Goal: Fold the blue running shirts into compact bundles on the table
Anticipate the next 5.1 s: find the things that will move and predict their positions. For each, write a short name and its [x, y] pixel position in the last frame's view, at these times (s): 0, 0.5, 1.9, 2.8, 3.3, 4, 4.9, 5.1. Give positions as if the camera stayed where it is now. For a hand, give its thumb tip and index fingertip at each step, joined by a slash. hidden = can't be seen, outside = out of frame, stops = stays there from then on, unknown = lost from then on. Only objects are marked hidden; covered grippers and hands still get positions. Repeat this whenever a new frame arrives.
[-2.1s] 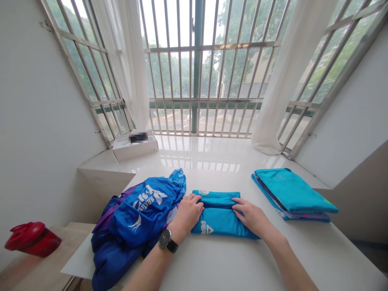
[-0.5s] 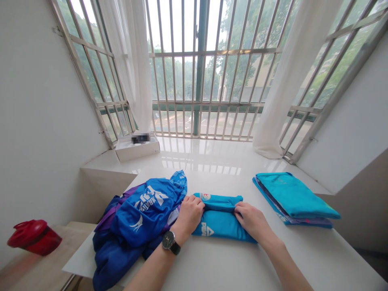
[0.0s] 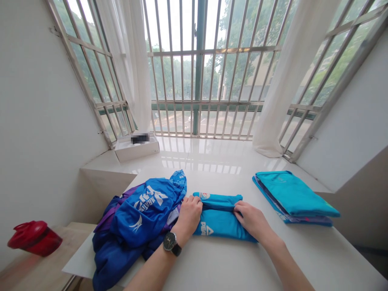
turquoise folded running shirt: [219, 217] [219, 217] [222, 220] [230, 220] [225, 218] [220, 218] stops
left hand: [198, 205]/[201, 208] [198, 204]/[200, 208] [207, 214]/[204, 213] [228, 215]/[226, 214] [228, 218]/[225, 216] [213, 209]/[213, 199] [222, 213]/[219, 198] [219, 214]/[214, 198]
right hand: [236, 210]/[234, 216] [237, 211]/[235, 216] [238, 214]/[238, 220] [238, 217]/[238, 216] [237, 214]/[238, 216] [227, 208]/[225, 197] [221, 209]/[219, 198] [222, 209]/[221, 197]

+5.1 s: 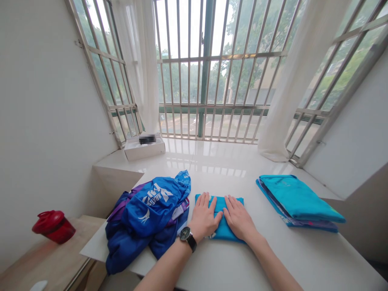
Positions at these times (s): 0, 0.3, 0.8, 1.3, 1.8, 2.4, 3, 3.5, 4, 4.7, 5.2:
turquoise folded running shirt: [222, 217] [220, 218] [219, 217] [221, 216] [222, 216] [221, 216] [221, 216] [223, 216] [229, 239] [228, 252] [230, 268]
left hand: [222, 213]/[217, 197] [218, 215]/[211, 197] [201, 194]/[196, 192] [204, 193]/[203, 192] [206, 198]/[205, 194] [206, 197]/[204, 195] [204, 193]/[209, 188] [223, 214]/[223, 202] [224, 222]/[235, 218] outside/[243, 281] outside
right hand: [225, 210]/[225, 198] [224, 209]/[225, 197] [224, 209]/[225, 197] [226, 208]/[228, 197] [226, 207]/[228, 197] [226, 208]/[227, 197] [226, 207]/[228, 197] [227, 207]/[230, 197] [239, 243]/[247, 229] outside/[246, 286] outside

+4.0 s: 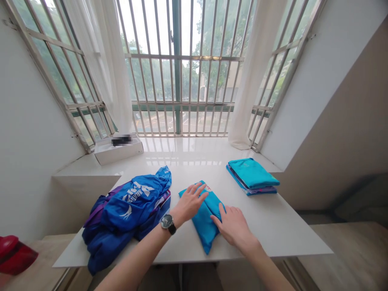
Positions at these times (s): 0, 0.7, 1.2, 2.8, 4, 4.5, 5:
turquoise folded running shirt: [205, 215] [204, 224] [205, 235] [225, 222] [257, 167] [254, 172] [251, 170]
left hand: [200, 202]/[208, 197] [207, 257]/[214, 241] [205, 263]/[210, 256] [228, 189]/[218, 191] [252, 149]/[246, 153] [250, 158]/[244, 161] [266, 174]/[264, 164]
right hand: [212, 216]/[219, 205] [231, 265]/[217, 245] [235, 272]/[223, 246] [237, 256]/[233, 246] [270, 176]/[270, 177] [265, 176]/[267, 179] [268, 159]/[266, 158]

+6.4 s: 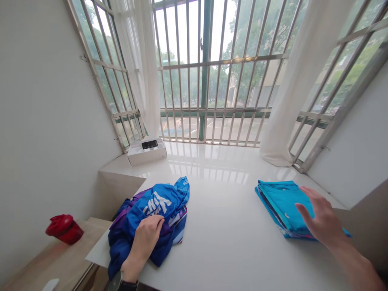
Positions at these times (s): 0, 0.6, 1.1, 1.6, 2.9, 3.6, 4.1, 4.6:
royal blue Yantai marathon shirt: [156, 209] [181, 225] [200, 215] [211, 215] [205, 228] [213, 238] outside [254, 263]
left hand: [163, 219]/[164, 220] [203, 260]/[211, 257] [187, 249]/[191, 250] [207, 257]/[202, 241] [178, 205]/[182, 209] [219, 271]/[221, 279] outside outside/[220, 269]
right hand: [296, 203]/[297, 186] [209, 226]/[202, 222] [234, 209]/[233, 211] [241, 204]/[237, 205] [224, 206]/[221, 215] [213, 239]/[208, 226] unknown

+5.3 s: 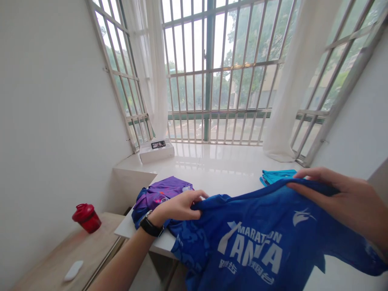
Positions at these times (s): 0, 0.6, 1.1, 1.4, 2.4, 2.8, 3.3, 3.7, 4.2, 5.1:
royal blue Yantai marathon shirt: [261, 242] [245, 244] [236, 233] [228, 232] [219, 216] [222, 218] [211, 227] [204, 210] [202, 237] [244, 224]
left hand: [202, 217]/[210, 207] [178, 185]/[177, 193] [181, 186]/[180, 184] [208, 195]/[208, 187] [213, 190]/[206, 179] [216, 198]/[209, 184] [232, 200]/[227, 198] [228, 211]/[227, 210] [210, 212]/[218, 212] [174, 159]/[177, 161]
right hand: [292, 186]/[296, 179] [304, 223]/[287, 202] unknown

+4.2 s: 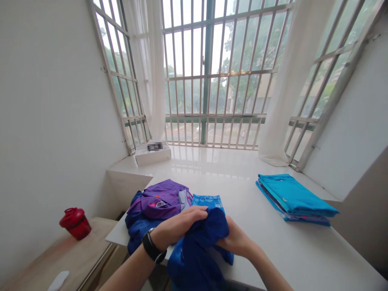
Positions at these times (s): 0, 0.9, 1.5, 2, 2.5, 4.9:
royal blue Yantai marathon shirt: [200, 242] [242, 229] [223, 233] [218, 219] [218, 219] [208, 222]
left hand: [208, 217]/[216, 216] [173, 162]/[175, 164] [215, 206]/[208, 194] [212, 191]/[206, 182] [211, 188]/[206, 179] [157, 222]/[155, 220]

